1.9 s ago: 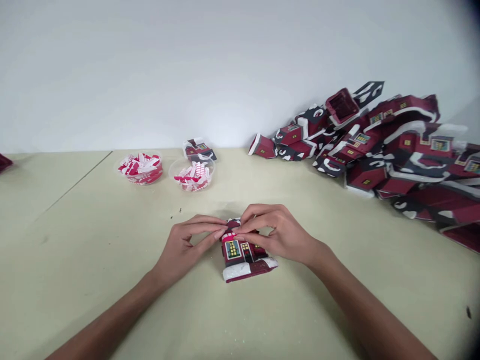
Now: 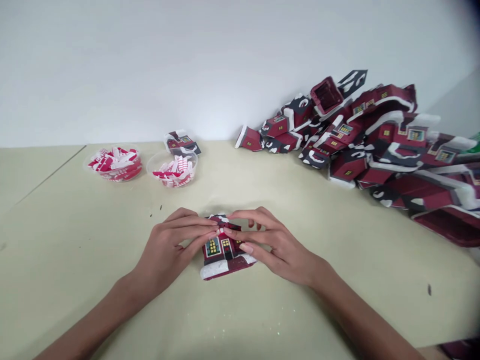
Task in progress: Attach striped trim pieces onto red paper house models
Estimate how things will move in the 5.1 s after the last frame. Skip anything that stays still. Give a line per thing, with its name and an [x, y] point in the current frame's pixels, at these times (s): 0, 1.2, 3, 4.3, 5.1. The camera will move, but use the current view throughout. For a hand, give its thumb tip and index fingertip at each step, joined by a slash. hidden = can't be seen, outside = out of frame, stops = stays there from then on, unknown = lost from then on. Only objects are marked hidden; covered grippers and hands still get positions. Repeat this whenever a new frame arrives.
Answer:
red paper house model: [224, 249] outside hidden hidden hidden
red paper house model: [250, 139] [250, 139] [253, 274] [217, 261] [219, 265]
left hand: [211, 234]/[221, 233] [83, 149]/[97, 142] [171, 162]/[168, 163] [211, 240]/[214, 236] [209, 240]/[213, 237]
right hand: [241, 247]/[222, 237] [244, 163]/[249, 147] [286, 282]/[282, 284] [226, 242]/[218, 240] [231, 247]/[223, 247]

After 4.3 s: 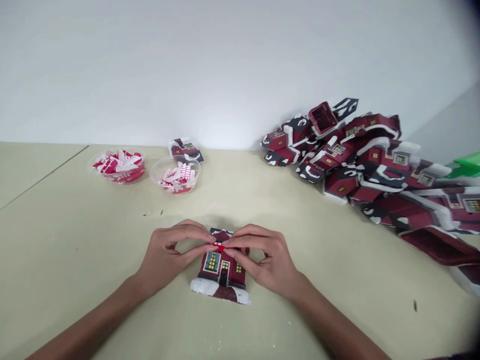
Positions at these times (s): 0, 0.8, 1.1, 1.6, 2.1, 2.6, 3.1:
red paper house model: [222, 268] [222, 271] [223, 270] [223, 274] [223, 280] [223, 287] [228, 298]
red and white striped trim piece: [219, 246] [220, 249] [223, 250] [224, 252] [224, 254] [223, 259] [224, 268]
left hand: [213, 247]/[217, 244] [211, 248]/[216, 244] [213, 248]/[219, 245] [209, 248]/[218, 252] [212, 254]/[219, 255] [213, 257]/[219, 253] [210, 308]/[229, 252]
right hand: [229, 250]/[221, 247] [233, 255]/[225, 254] [236, 254]/[226, 255] [243, 261]/[232, 270] [239, 264]/[233, 270] [240, 268]/[233, 280] [248, 276]/[234, 258]

